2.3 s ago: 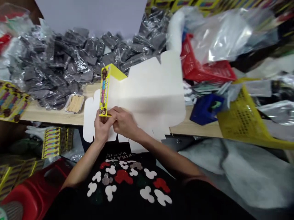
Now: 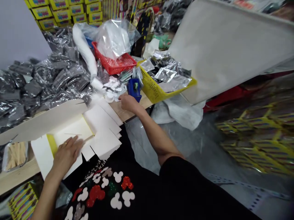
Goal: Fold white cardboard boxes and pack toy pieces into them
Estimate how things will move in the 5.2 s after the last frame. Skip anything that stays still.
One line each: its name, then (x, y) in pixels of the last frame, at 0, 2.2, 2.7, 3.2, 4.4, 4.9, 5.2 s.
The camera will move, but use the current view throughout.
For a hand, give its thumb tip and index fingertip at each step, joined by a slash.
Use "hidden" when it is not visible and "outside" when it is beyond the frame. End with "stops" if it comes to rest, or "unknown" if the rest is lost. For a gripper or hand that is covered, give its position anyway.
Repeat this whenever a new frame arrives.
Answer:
yellow printed cardboard box with white inside: (67, 130) (67, 126) (74, 120) (74, 122) (74, 123) (76, 123) (77, 122)
left hand: (79, 148)/(81, 141) (67, 153)/(68, 143) (79, 137)/(82, 134) (80, 138)/(82, 136) (81, 139)/(82, 137) (82, 140)/(85, 137) (84, 141)/(87, 138)
right hand: (123, 103)/(118, 100) (121, 94)/(120, 95) (131, 81)/(128, 80) unknown

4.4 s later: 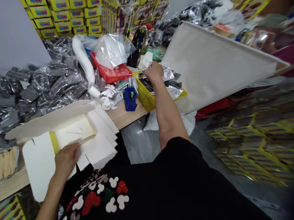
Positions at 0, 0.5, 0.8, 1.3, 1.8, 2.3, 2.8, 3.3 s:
small silver sachets: hidden hidden (117, 94) (78, 138) (86, 138) (78, 137) (73, 138) (74, 141)
left hand: (76, 146)/(77, 144) (77, 147)/(80, 145) (79, 148)/(83, 146) (83, 148)/(85, 149) (87, 142)/(87, 133) (77, 139)/(81, 134) (67, 142)/(69, 137) (57, 142)/(60, 138)
right hand: (146, 69)/(148, 68) (117, 88)/(118, 88) (116, 91)/(116, 93) (78, 126)/(75, 123) (110, 112)/(106, 102) (112, 114)/(108, 106) (113, 112)/(110, 107) (110, 117)/(105, 110)

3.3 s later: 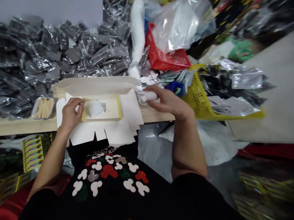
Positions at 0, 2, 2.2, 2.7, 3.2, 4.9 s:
small white plastic scoop: (149, 97) hidden (111, 116) stops
gray block in clear wrapper: hidden outside outside (11, 70) (89, 113) (93, 107)
gray block in clear wrapper: hidden outside outside (135, 20) hidden hidden
left hand: (84, 106)/(87, 103) outside unknown
right hand: (143, 102)/(138, 92) (88, 110)/(76, 106) (30, 69)/outside (124, 8)/outside (164, 56)/(148, 52) (166, 39)/(164, 43)

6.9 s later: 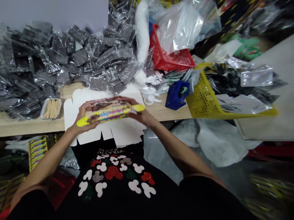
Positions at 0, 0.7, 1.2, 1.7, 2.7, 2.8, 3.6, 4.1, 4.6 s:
yellow printed cardboard box with white inside: (110, 111) (104, 100) (102, 103) (101, 102) (111, 95) (111, 95) (108, 97) stops
left hand: (97, 120)/(92, 105) (91, 97)/(88, 97) (78, 93)/(78, 97) (81, 95)/(86, 95) (113, 96)/(114, 90) (113, 96)/(114, 90) (114, 100)/(115, 99) (114, 102)/(117, 98) (119, 96)/(115, 95)
right hand: (124, 113)/(121, 98) (124, 94)/(120, 93) (122, 102)/(117, 95) (120, 103)/(113, 93) (181, 96)/(177, 98) (181, 95)/(179, 96) (134, 103)/(129, 97) (117, 100)/(122, 87) (138, 101)/(141, 87)

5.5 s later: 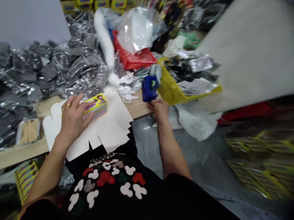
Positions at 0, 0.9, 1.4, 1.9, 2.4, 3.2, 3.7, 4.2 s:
yellow printed cardboard box with white inside: (90, 108) (87, 114) (93, 116) outside outside hidden hidden hidden
left hand: (91, 113)/(88, 106) (79, 125)/(84, 120) (88, 121)/(86, 123) outside outside unknown
right hand: (152, 103)/(154, 102) (82, 122)/(87, 104) (89, 134)/(95, 111) unknown

